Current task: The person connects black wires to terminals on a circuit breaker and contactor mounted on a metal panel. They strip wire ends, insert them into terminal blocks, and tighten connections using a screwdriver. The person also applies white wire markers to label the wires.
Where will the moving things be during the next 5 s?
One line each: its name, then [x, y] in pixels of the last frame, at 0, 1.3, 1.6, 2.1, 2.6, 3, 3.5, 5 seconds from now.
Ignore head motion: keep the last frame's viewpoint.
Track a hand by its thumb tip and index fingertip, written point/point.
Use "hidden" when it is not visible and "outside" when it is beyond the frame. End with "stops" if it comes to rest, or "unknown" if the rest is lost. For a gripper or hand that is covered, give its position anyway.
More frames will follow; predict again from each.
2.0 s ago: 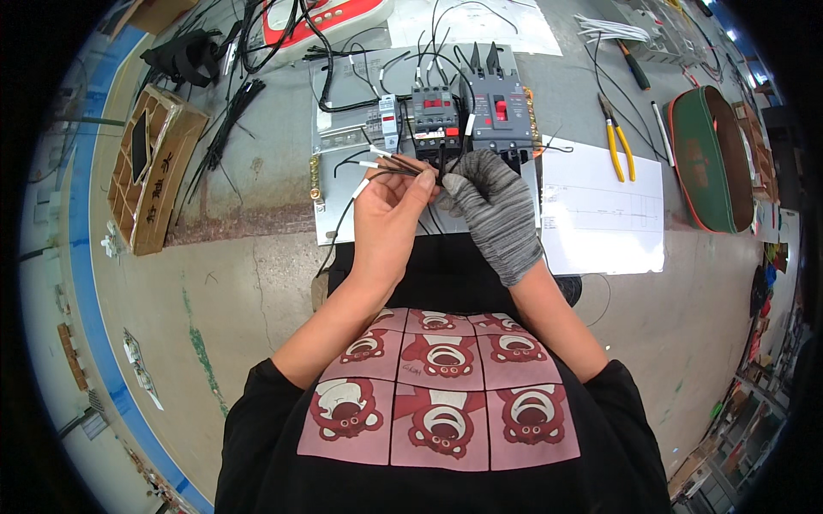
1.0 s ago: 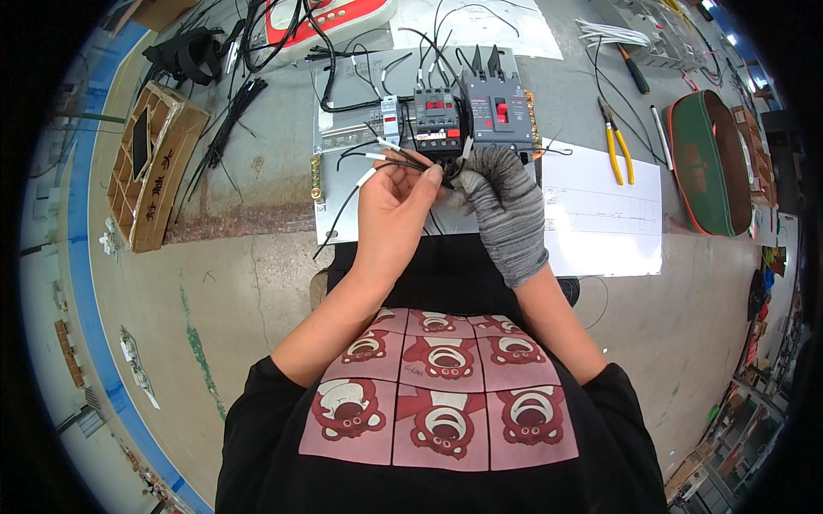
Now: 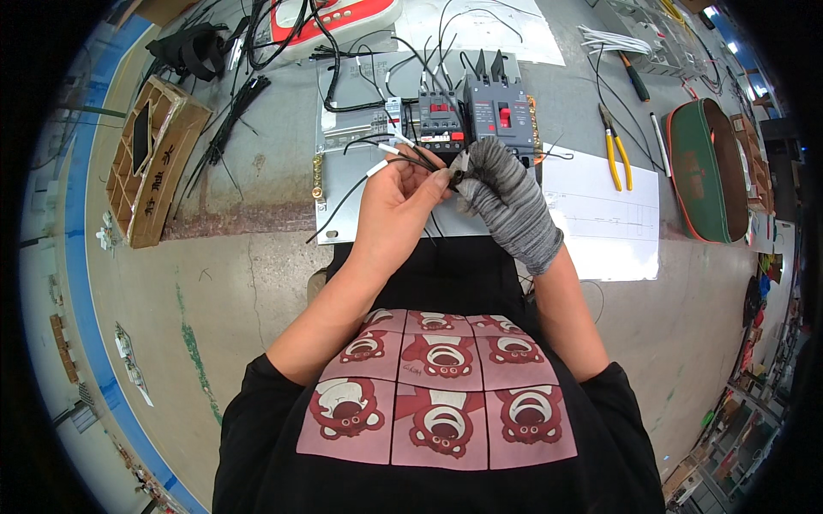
bundle of black wires with white markers: [422, 163] [426, 174] [424, 173] [426, 173] [439, 165] [430, 164] [430, 165] [457, 154]
left hand: [445, 176]/[444, 166] [450, 182]/[444, 171] [444, 178]/[438, 169] [447, 183]/[439, 169] [428, 178]/[434, 161] [388, 152]/[396, 144] [384, 147]/[396, 152] [450, 222]/[459, 211]

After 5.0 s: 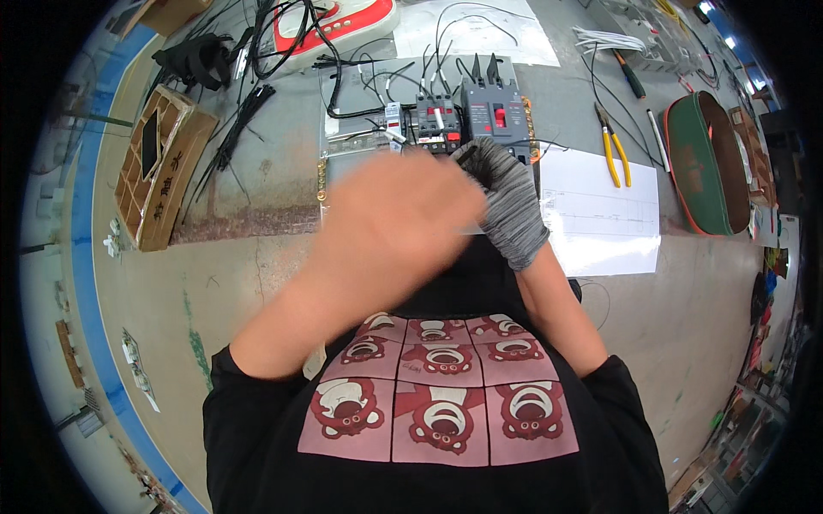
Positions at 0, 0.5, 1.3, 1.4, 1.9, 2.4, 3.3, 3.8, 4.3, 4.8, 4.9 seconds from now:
bundle of black wires with white markers: [455, 154] [441, 173] [438, 173] [438, 174] [434, 172] [435, 173] [432, 169] stops
left hand: [447, 216]/[454, 205] [435, 207]/[427, 182] [446, 188]/[435, 188] [442, 185]/[433, 184] [440, 173]/[445, 165] [447, 183]/[447, 168] [447, 176]/[442, 173] [443, 167]/[438, 166] stops
right hand: [453, 173]/[452, 166] [460, 176]/[461, 168] [459, 182]/[459, 172] [459, 182]/[460, 175] [459, 183]/[457, 176] [460, 181]/[465, 168] [467, 175]/[470, 160] [476, 189]/[481, 181] [469, 185]/[465, 180] [462, 182]/[456, 178] [462, 182]/[455, 175]

